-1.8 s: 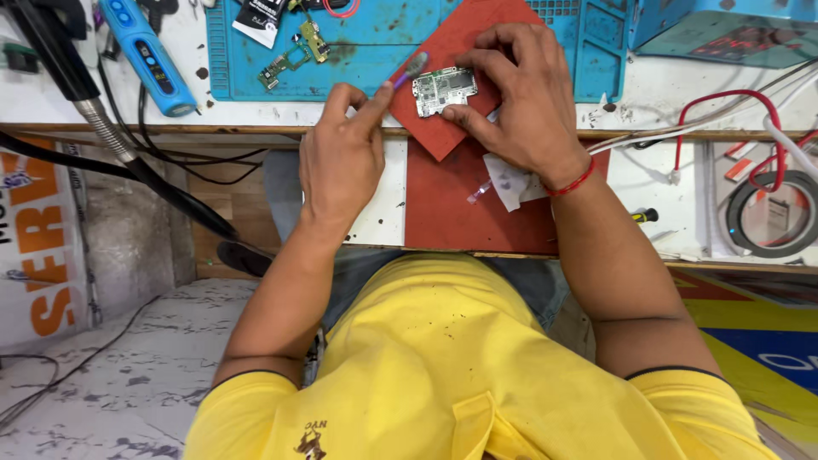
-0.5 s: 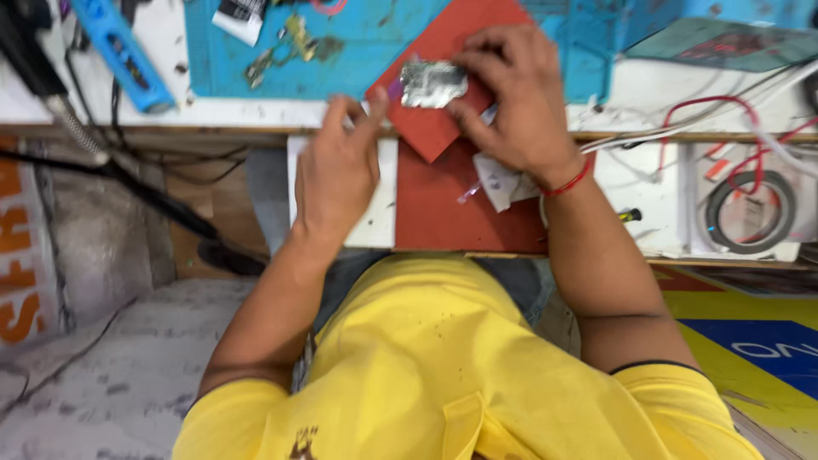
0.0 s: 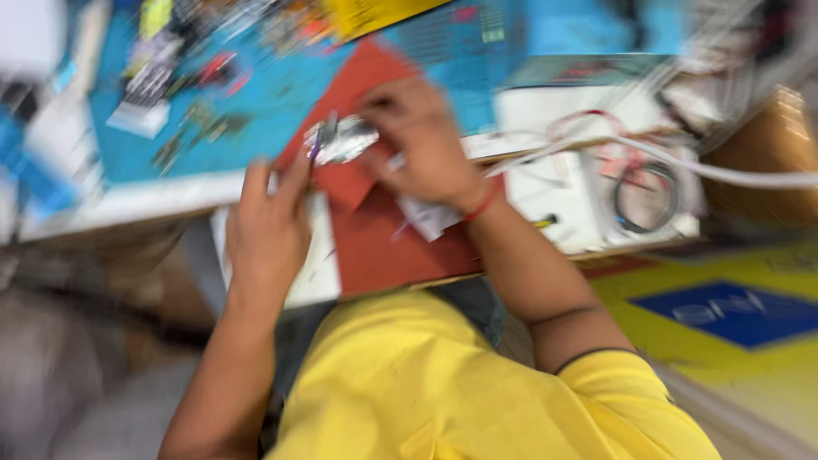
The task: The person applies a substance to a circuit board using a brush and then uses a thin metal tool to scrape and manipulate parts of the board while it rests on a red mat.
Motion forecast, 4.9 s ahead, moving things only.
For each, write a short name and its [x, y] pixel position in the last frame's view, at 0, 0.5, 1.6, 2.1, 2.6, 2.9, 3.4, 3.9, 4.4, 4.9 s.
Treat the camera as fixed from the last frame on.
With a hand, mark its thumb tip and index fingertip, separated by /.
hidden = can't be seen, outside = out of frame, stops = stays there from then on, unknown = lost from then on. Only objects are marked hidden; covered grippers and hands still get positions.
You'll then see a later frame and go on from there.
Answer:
purple-handled brush: [313, 148] [294, 163] [329, 168] [347, 159] [348, 163] [339, 165] [347, 164] [322, 154] [317, 159] [337, 167]
left hand: [294, 200]/[305, 157] [291, 193]/[300, 160] [311, 220]/[316, 176] [325, 213]/[339, 166] [323, 224]/[337, 173] [318, 221]/[329, 174] [324, 214]/[334, 169] [309, 207]/[313, 160] [308, 210]/[309, 162] [313, 216]/[328, 173]
right hand: [369, 158]/[360, 117] [371, 157]/[356, 121] [362, 154]/[346, 121] [373, 143]/[355, 114] [373, 145]/[355, 113] [381, 140]/[366, 114] [381, 144]/[363, 116] [372, 144]/[355, 117] [365, 169]/[354, 124] [373, 160]/[355, 119]

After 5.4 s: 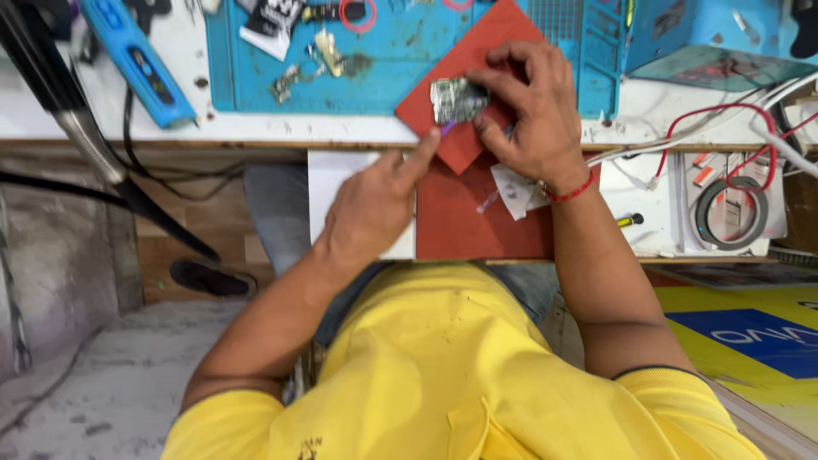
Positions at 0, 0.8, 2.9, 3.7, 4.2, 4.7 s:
purple-handled brush: [446, 129] [418, 99] [448, 119] [451, 107] [451, 121] [455, 116]
black and white glue tube: [274, 22] [274, 22] [435, 52] [718, 163] [729, 200] [729, 200]
left hand: [405, 181]/[438, 130] [396, 149]/[409, 103] [413, 169]/[441, 132] [423, 152]/[445, 111] [421, 172]/[442, 127] [424, 165]/[442, 121]
right hand: [482, 123]/[478, 81] [477, 123]/[477, 85] [484, 74]/[479, 48] [709, 196]/[729, 171] [512, 120]/[511, 103] unknown

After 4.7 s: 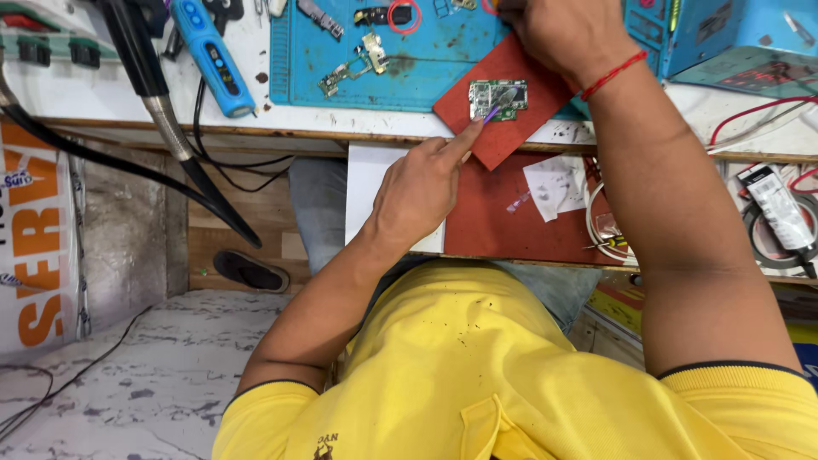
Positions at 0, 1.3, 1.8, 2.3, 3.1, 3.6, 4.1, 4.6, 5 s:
purple-handled brush: [492, 114] [488, 115] [488, 113] [486, 116] [491, 110] [486, 116] [541, 134] [474, 134] [504, 99]
small green and silver circuit board: [497, 100] [497, 100] [497, 100] [497, 100] [497, 100] [497, 100] [497, 100] [469, 112] [470, 104]
thin red tape rings: [404, 17] [404, 17] [442, 39] [489, 67] [766, 218] stops
left hand: [458, 161]/[479, 118] [461, 158]/[478, 119] [460, 157]/[476, 118] [454, 164]/[479, 119] [464, 147]/[485, 111] [461, 161]/[479, 119] [462, 196]/[445, 152] [461, 143]/[442, 99] [466, 144]/[441, 99]

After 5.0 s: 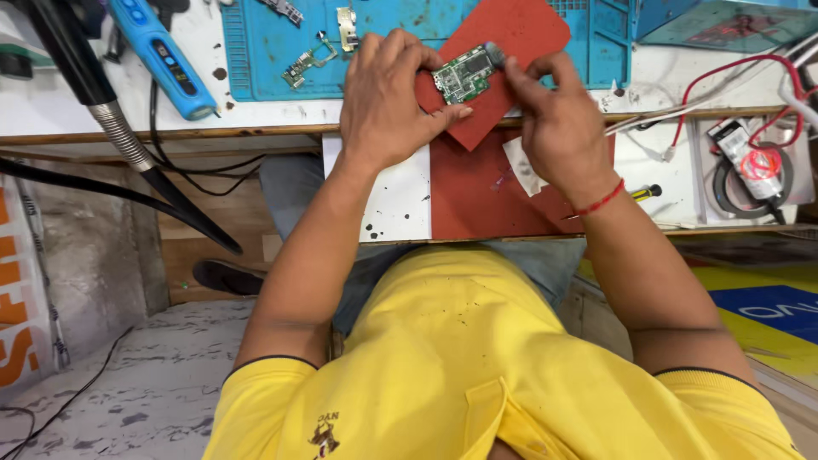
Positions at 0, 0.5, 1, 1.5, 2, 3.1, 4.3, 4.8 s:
purple-handled brush: [502, 64] [476, 90] [460, 95] [480, 73] [487, 54] hidden [458, 92] [484, 78]
small green and silver circuit board: [465, 74] [464, 79] [464, 70] [459, 69] [457, 73] [452, 89] [465, 77] [461, 76]
left hand: [464, 117]/[436, 70] [462, 112]/[437, 72] [459, 104]/[434, 56] [453, 103]/[433, 58] [452, 100]/[430, 57] [447, 108]/[435, 62] [456, 103]/[431, 62] [455, 104]/[430, 66]
right hand: [524, 117]/[492, 75] [510, 114]/[482, 76] [502, 124]/[475, 94] [502, 108]/[480, 62] [504, 107]/[477, 65] unknown

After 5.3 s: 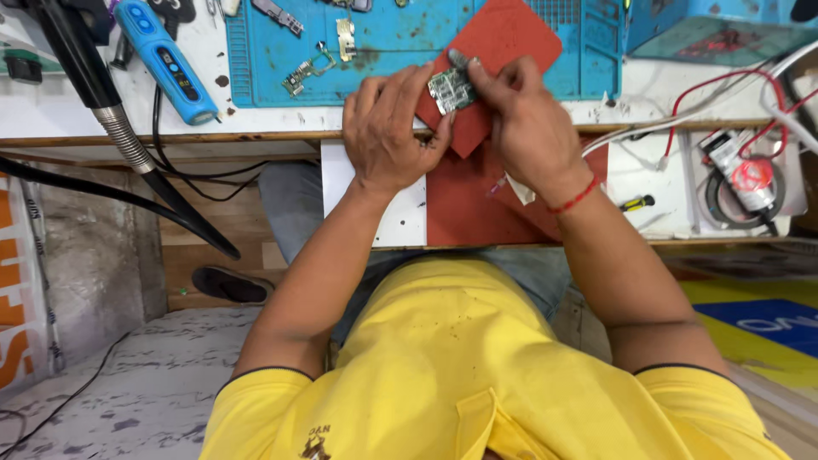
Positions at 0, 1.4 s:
purple-handled brush: [467, 66] [463, 94]
left hand: [451, 112]/[428, 61] [452, 118]/[431, 84]

